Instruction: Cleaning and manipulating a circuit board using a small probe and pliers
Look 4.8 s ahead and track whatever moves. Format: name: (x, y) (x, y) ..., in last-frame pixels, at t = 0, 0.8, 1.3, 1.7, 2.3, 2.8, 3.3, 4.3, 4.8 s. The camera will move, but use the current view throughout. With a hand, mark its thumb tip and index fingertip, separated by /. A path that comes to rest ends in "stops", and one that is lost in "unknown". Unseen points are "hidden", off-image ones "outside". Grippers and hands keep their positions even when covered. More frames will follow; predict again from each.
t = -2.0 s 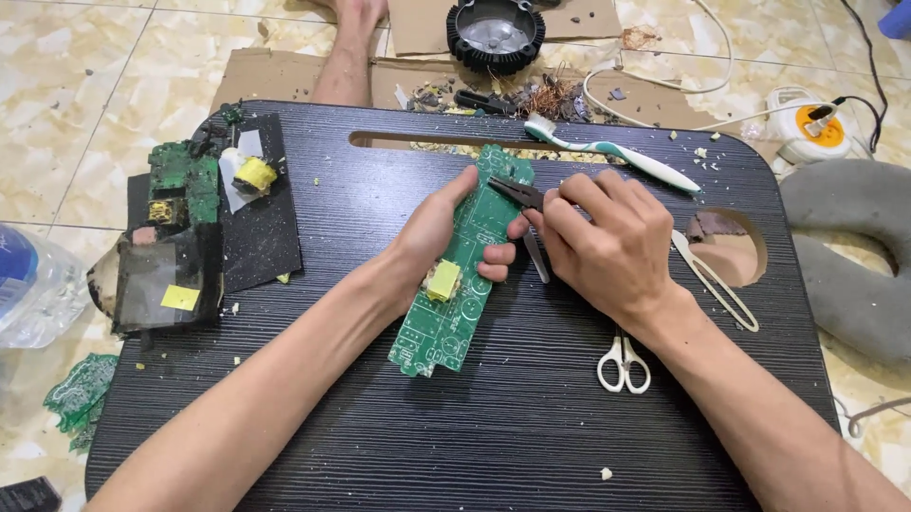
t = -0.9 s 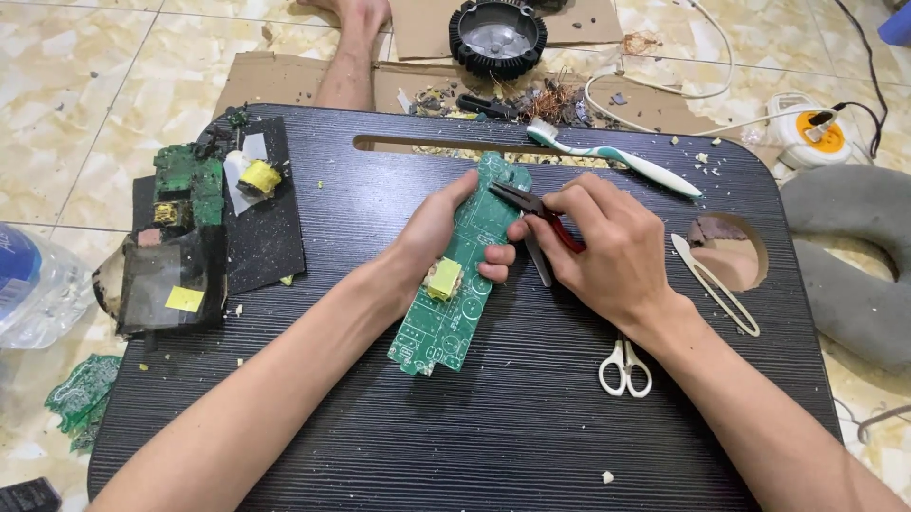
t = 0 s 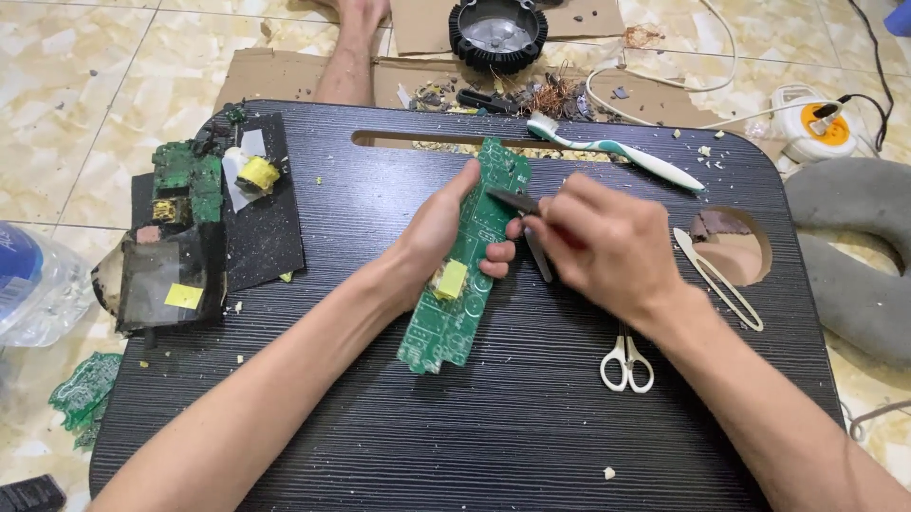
red-handled needle-nose pliers: (535, 208) (543, 192) (548, 200) (549, 194) (552, 191) (548, 196) (547, 186) (550, 188) (580, 188)
left hand: (471, 156)/(523, 201) (471, 152)/(526, 185) (479, 160)/(524, 206) (480, 158)/(524, 208) (480, 157)/(531, 202) (476, 162)/(523, 201) (473, 155)/(529, 200) (476, 155)/(530, 206) (448, 152)/(518, 186)
right hand: (536, 216)/(548, 222) (539, 193)/(555, 185) (535, 205)/(561, 198) (542, 194)/(557, 213) (539, 190)/(559, 200) (537, 197)/(561, 195) (540, 186)/(555, 203) (544, 188)/(556, 192) (564, 187)/(582, 178)

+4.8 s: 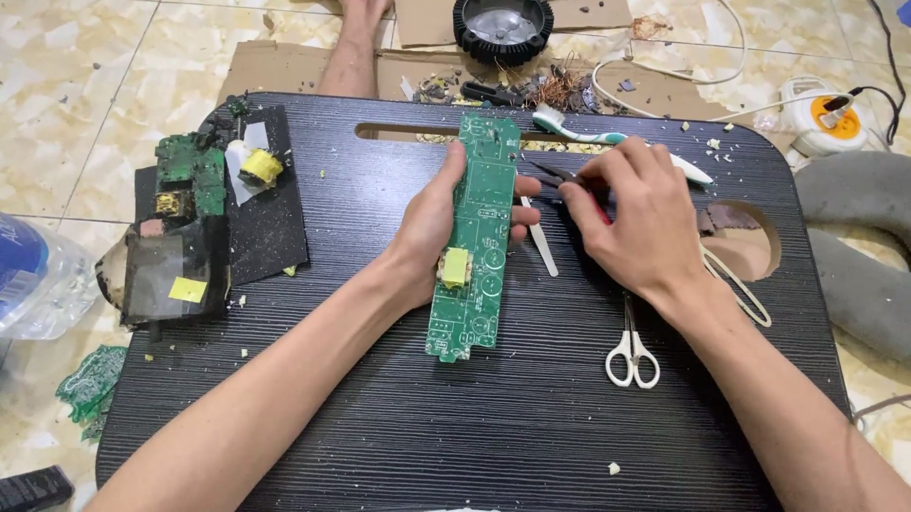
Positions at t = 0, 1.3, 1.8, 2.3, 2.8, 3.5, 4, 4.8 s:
long green circuit board with yellow transformer: (475, 239) (474, 255) (476, 255) (478, 255) (475, 259) (479, 252) (477, 259) (473, 265)
red-handled needle-nose pliers: (584, 186) (641, 189) stops
metal tweezers: (541, 242) (528, 177) (524, 179) (523, 180) (520, 190) (528, 182) (523, 192) (519, 197)
left hand: (450, 150)/(521, 185) (494, 194)/(502, 176) (496, 192)/(509, 187) (502, 201)/(515, 186) (502, 200)/(518, 195) (507, 197)/(521, 192) (504, 204)/(523, 198) (502, 212)/(520, 206)
right hand: (567, 186)/(586, 177) (530, 190)/(540, 177) (525, 182)/(541, 191) (522, 177)/(546, 198) (519, 192)/(544, 212) (527, 184)/(548, 201) (526, 195)/(555, 216) (527, 196)/(555, 220)

